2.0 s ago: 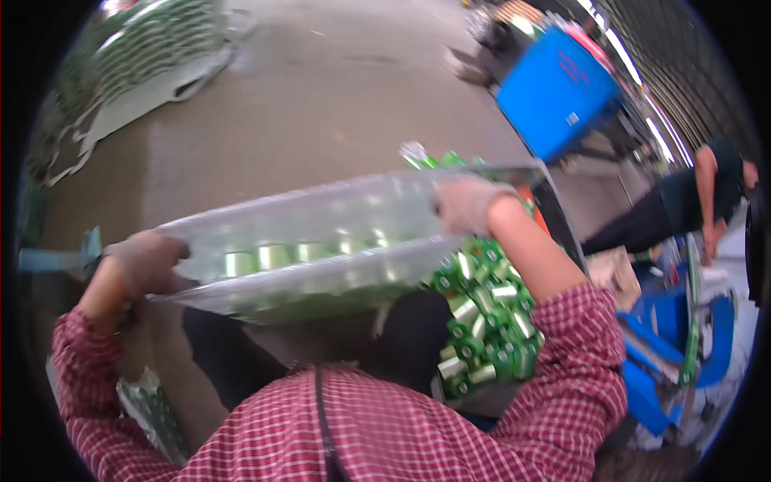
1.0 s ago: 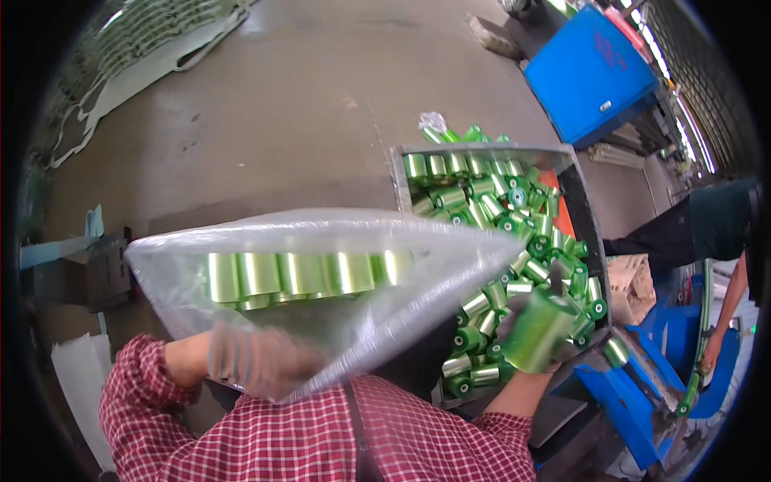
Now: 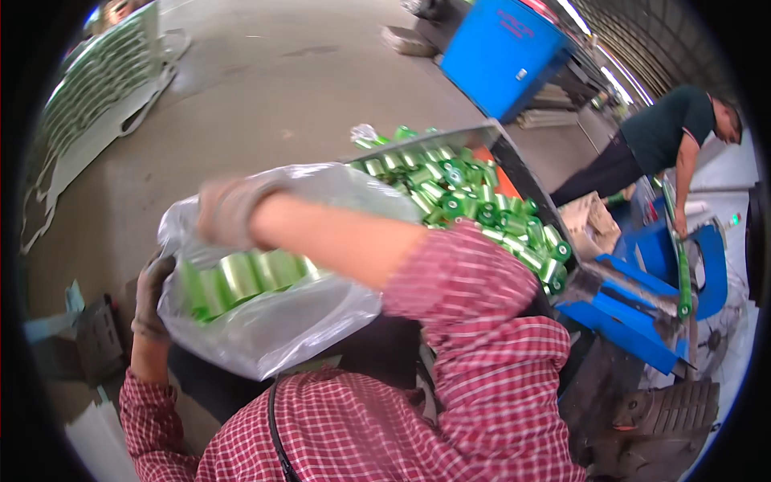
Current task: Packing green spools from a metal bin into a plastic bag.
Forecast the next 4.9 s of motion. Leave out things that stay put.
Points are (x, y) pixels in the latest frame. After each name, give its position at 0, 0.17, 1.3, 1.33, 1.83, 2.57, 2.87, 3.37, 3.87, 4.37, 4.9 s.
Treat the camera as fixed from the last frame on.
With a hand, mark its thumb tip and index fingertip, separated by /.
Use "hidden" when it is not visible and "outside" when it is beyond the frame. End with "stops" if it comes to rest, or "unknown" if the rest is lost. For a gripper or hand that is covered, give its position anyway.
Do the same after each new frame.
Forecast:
clear plastic bag: (277, 271) (269, 277) (272, 259) (273, 259) (281, 254) (296, 230) (296, 230) (296, 230) (268, 245) (282, 247) (255, 249)
green spool: hidden hidden (298, 230) (317, 223) hidden hidden hidden hidden hidden hidden hidden
green spool: hidden hidden hidden hidden hidden (449, 250) (470, 167) (301, 222) (356, 235) stops
green spool: hidden hidden hidden hidden hidden hidden hidden (475, 268) (214, 269) (220, 273) (207, 280)
left hand: (161, 267)/(176, 247) (145, 287)/(159, 264) (160, 266)/(164, 240) (157, 267)/(162, 242) (143, 276)/(147, 273) (447, 291)/(464, 236) (390, 229)/(379, 134) (315, 216)/(310, 232) (235, 386)/(228, 375) (254, 373)/(245, 349) (408, 330)/(423, 292)
right hand: (225, 216)/(224, 209) (413, 152)/(417, 151) (275, 248)/(320, 215) (292, 242)/(336, 210) (374, 185)/(391, 163) (440, 271)/(445, 249) (417, 296)/(427, 297) (506, 262)/(469, 244) (191, 258)/(221, 248) (207, 284)/(218, 279) (435, 290)/(436, 277)

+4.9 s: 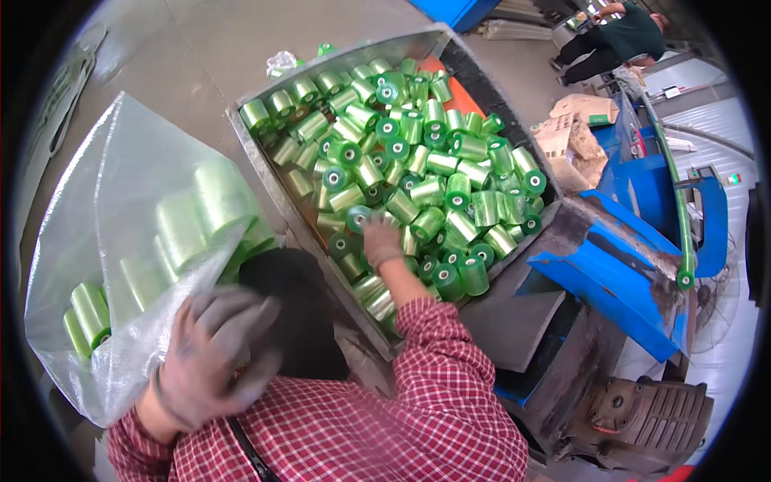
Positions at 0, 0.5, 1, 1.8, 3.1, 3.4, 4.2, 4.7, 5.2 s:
clear plastic bag: (139, 253) (139, 253) (139, 253) (139, 253) (149, 282) (146, 290) (155, 287) (135, 285) (120, 285)
green spool: hidden hidden (286, 263) (129, 277) (136, 270) stops
green spool: hidden hidden hidden (92, 279) (106, 303) stops
green spool: hidden hidden hidden hidden hidden hidden hidden (390, 245) (131, 251)
left hand: (269, 361)/(272, 310) (311, 303)/(320, 256) (288, 314)/(259, 209) (169, 310)/(163, 303) (131, 364)/(77, 304) (129, 375)/(75, 315) (128, 368)/(77, 307) (130, 337)/(95, 279) (193, 386)/(192, 327)
right hand: (372, 236)/(373, 218) (346, 251)/(363, 239) (344, 216)/(365, 195) (105, 259)/(95, 207) (322, 196)/(345, 166) (318, 191)/(346, 173) (330, 168)/(343, 147) (390, 247)/(389, 219) (129, 235)/(163, 182)

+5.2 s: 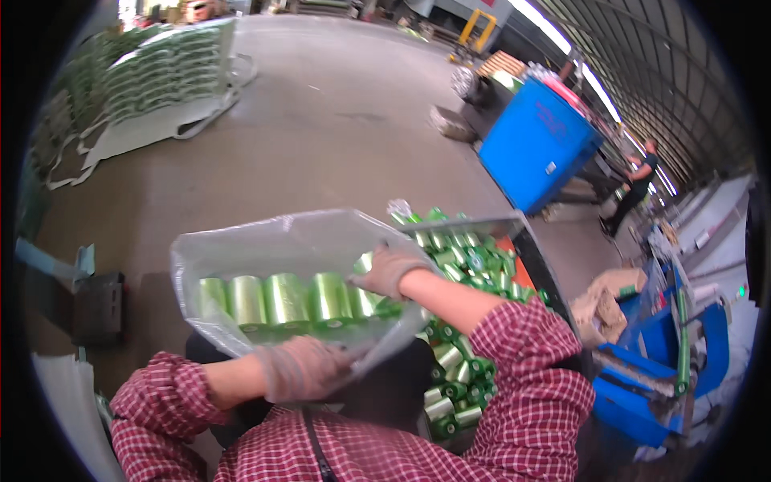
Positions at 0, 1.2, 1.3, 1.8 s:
green spool: (367, 282) (404, 263) (404, 263) hidden
green spool: hidden (385, 181) (325, 210) (347, 277)
green spool: hidden (405, 306) (428, 310) (394, 257)
left hand: (348, 378)/(371, 342) (390, 164)/(389, 171) (332, 212)/(335, 207) (340, 294)/(324, 281)
right hand: (341, 273)/(362, 258) (412, 312)/(429, 301) (413, 310)/(427, 300) (382, 276)/(386, 228)

